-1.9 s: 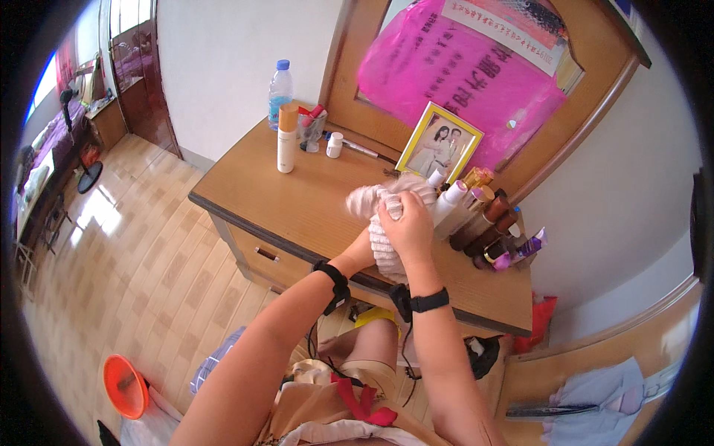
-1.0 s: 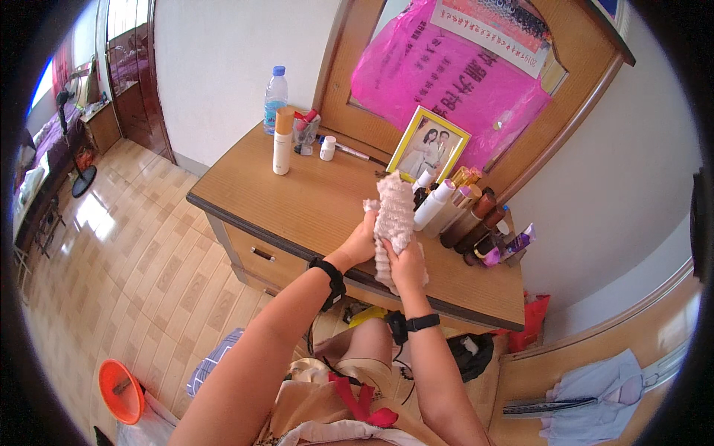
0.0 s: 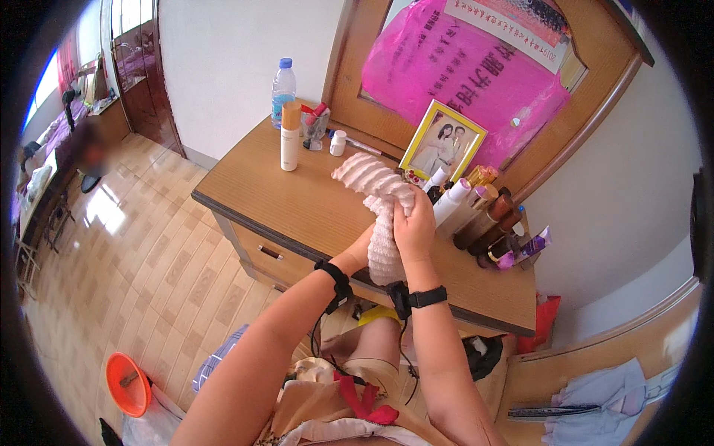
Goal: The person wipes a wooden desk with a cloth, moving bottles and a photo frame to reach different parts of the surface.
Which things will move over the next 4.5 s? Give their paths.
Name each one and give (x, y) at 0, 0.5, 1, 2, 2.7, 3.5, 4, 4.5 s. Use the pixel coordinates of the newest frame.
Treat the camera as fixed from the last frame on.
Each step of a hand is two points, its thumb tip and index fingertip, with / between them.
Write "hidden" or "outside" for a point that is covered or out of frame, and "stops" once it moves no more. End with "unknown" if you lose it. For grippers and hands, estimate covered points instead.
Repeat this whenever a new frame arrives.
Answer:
pale pink ribbed cloth: (382, 206) (400, 220) (453, 260) (384, 222) (437, 273) stops
white bottle with purple top: (400, 219) (401, 220) (403, 220) hidden (404, 223) (429, 186) (436, 177) (436, 177)
left hand: (401, 233)/(404, 209) (401, 238)/(395, 212) (407, 243)/(398, 223) (393, 225)/(401, 214) (405, 241)/(394, 223) (409, 208)/(405, 188) (396, 194)/(397, 169) (301, 135)/(270, 107)
right hand: (398, 199)/(408, 187) (405, 233)/(411, 222) (469, 255)/(477, 249) (394, 213)/(413, 193) (450, 277)/(462, 262) (442, 280)/(459, 266) (440, 279)/(456, 264) (446, 277)/(461, 265)

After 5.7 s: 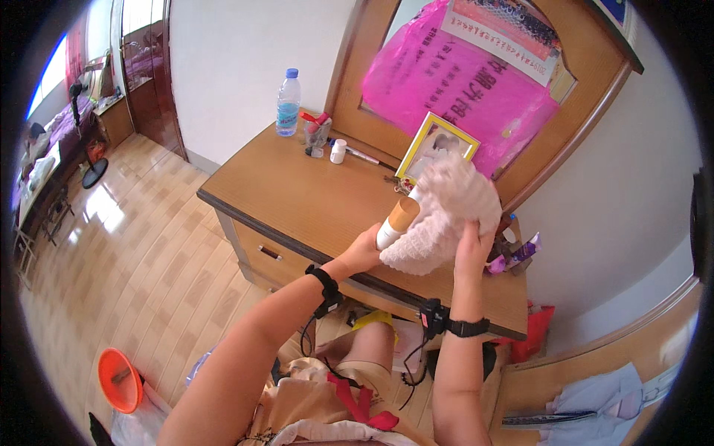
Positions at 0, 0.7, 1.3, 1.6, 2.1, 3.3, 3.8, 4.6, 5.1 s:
pale pink ribbed cloth: (446, 212) (386, 199) (418, 241) (450, 205) (377, 198) (383, 224) (380, 217) (389, 251) (460, 229)
white bottle with tan cap: (396, 224) (396, 223) (396, 221) (396, 219) hidden hidden hidden (386, 209) (391, 221)
left hand: (401, 252)/(398, 230) (390, 242)/(397, 231) (396, 244)/(385, 222) (391, 246)/(389, 224) (397, 240)/(394, 207) (399, 251)/(399, 216) (393, 238)/(402, 219) (388, 248)/(387, 223) (394, 248)/(383, 222)
right hand: (465, 214)/(481, 194) (406, 189)/(405, 184) (437, 227)/(432, 228) (466, 194)/(458, 185) (375, 201)/(407, 189) (382, 206)/(393, 189) (391, 213)/(398, 192) (404, 266)/(401, 244) (475, 227)/(490, 220)

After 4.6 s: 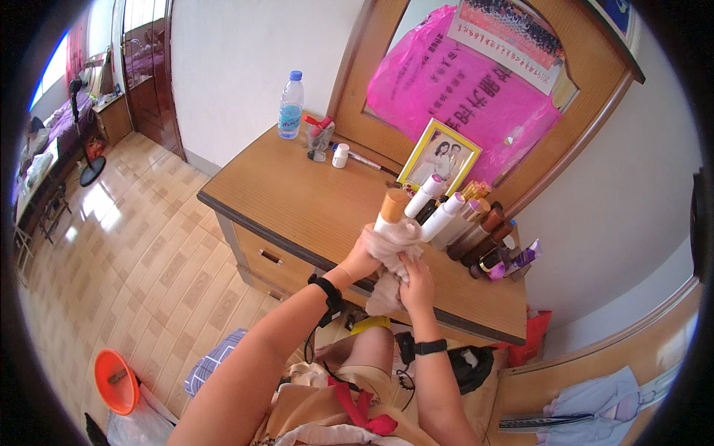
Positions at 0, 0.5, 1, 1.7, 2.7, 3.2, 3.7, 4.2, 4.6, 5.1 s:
pale pink ribbed cloth: (392, 256) (464, 236) (391, 226) (390, 258) (382, 214) (379, 255) (441, 268) (384, 211) (420, 276) (455, 289)
white bottle with tan cap: (389, 215) (395, 227) (394, 226) (393, 224) (390, 220) (389, 217) (404, 227) (398, 225) (394, 223) (407, 205)
left hand: (390, 253)/(390, 229) (396, 254)/(385, 227) (396, 245)/(403, 225) (394, 255)/(384, 225) (401, 251)/(402, 220) (400, 252)/(397, 234) (401, 254)/(391, 230) (394, 256)/(387, 224) (394, 253)/(385, 227) (398, 235)/(388, 212)
right hand: (407, 272)/(404, 250) (479, 235)/(493, 228) (403, 204)/(414, 194) (401, 255)/(406, 249) (406, 201)/(413, 184) (403, 247)/(411, 231) (466, 266)/(476, 249) (401, 222)/(410, 192) (440, 293)/(440, 275) (462, 303)/(471, 294)

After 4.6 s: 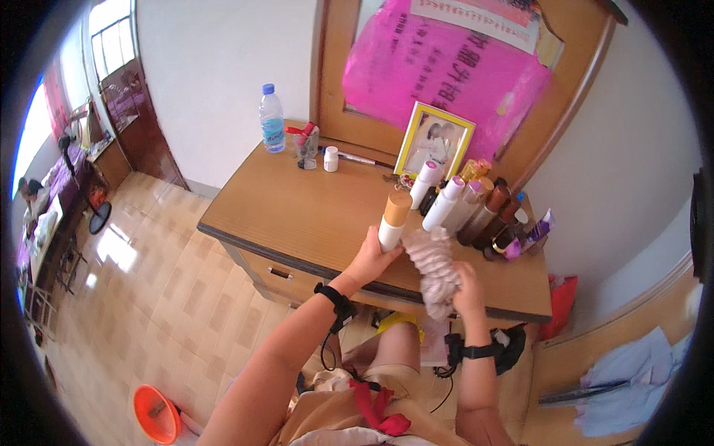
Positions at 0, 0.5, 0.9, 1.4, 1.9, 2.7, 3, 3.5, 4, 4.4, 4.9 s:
pale pink ribbed cloth: (433, 268) (471, 275) (470, 274) (467, 272) (466, 270) (432, 268) (387, 261) (337, 246) (322, 249) (338, 253) (356, 237)
white bottle with tan cap: (393, 221) (431, 202) (445, 188) (449, 189) (443, 189) (460, 208) stops
left hand: (400, 249)/(388, 224) (403, 229)/(390, 207) (415, 217)/(401, 191) (416, 217)/(406, 184) (414, 218)/(404, 187) (401, 253)/(414, 215) (353, 233)/(370, 219) (293, 228)/(292, 218) (297, 205)/(291, 199) (257, 211)/(253, 194) (286, 184)/(284, 171)
right hand: (456, 282)/(452, 264) (481, 288)/(488, 278) (479, 288)/(488, 278) (478, 291)/(486, 276) (477, 288)/(485, 275) (445, 276)/(451, 257) (412, 240)/(419, 217) (383, 254)/(380, 232) (367, 259)/(370, 246) (440, 218)/(435, 212) (475, 208)/(472, 197)

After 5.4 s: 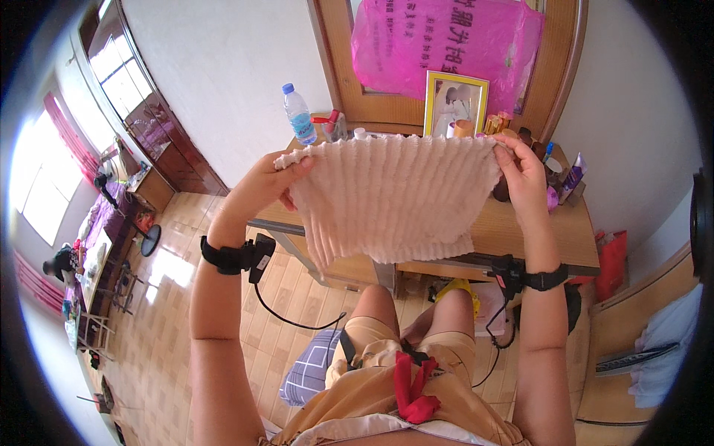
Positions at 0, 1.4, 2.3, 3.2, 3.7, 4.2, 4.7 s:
pale pink ribbed cloth: (390, 196) (357, 210) (403, 213) (403, 210) (400, 184) (391, 188) (382, 185)
left hand: (311, 162)/(315, 164) (329, 129)/(332, 149) (312, 169)/(309, 173) (315, 159)/(326, 140) (310, 163)/(307, 127) (280, 156)/(279, 135) (308, 134)/(306, 129)
right hand: (497, 147)/(491, 139) (401, 251)/(393, 252) (489, 174)/(491, 156) (499, 173)/(498, 148) (516, 158)/(520, 135) (524, 159)/(529, 149) (469, 135)/(471, 135)

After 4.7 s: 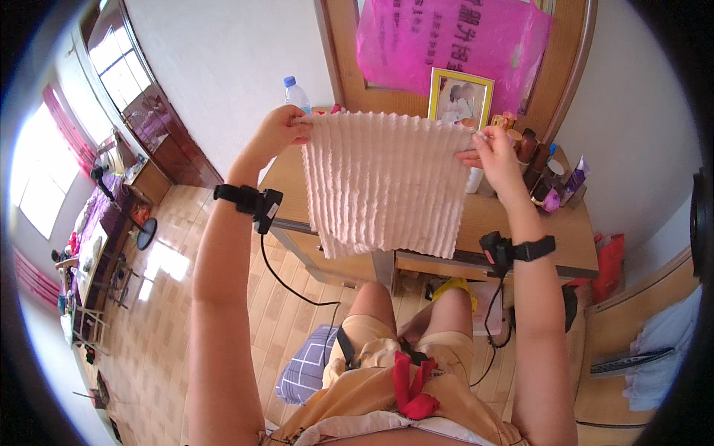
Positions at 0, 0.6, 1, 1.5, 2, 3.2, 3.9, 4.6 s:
pale pink ribbed cloth: (387, 182) (380, 177) (377, 160) (377, 179) (384, 181) (391, 208) (407, 215) (467, 219)
left hand: (312, 127)/(310, 123) (297, 138)/(291, 132) (306, 126)/(302, 123) (257, 133)/(260, 116) (312, 131)/(312, 128) (390, 213)/(385, 192) (406, 223)/(398, 199) (473, 235)/(471, 211)
right hand: (477, 135)/(479, 135) (485, 139)/(486, 135) (455, 136)/(458, 133) (521, 140)/(521, 134) (462, 138)/(465, 137) (406, 223)/(407, 201) (422, 235)/(423, 211) (484, 242)/(491, 220)

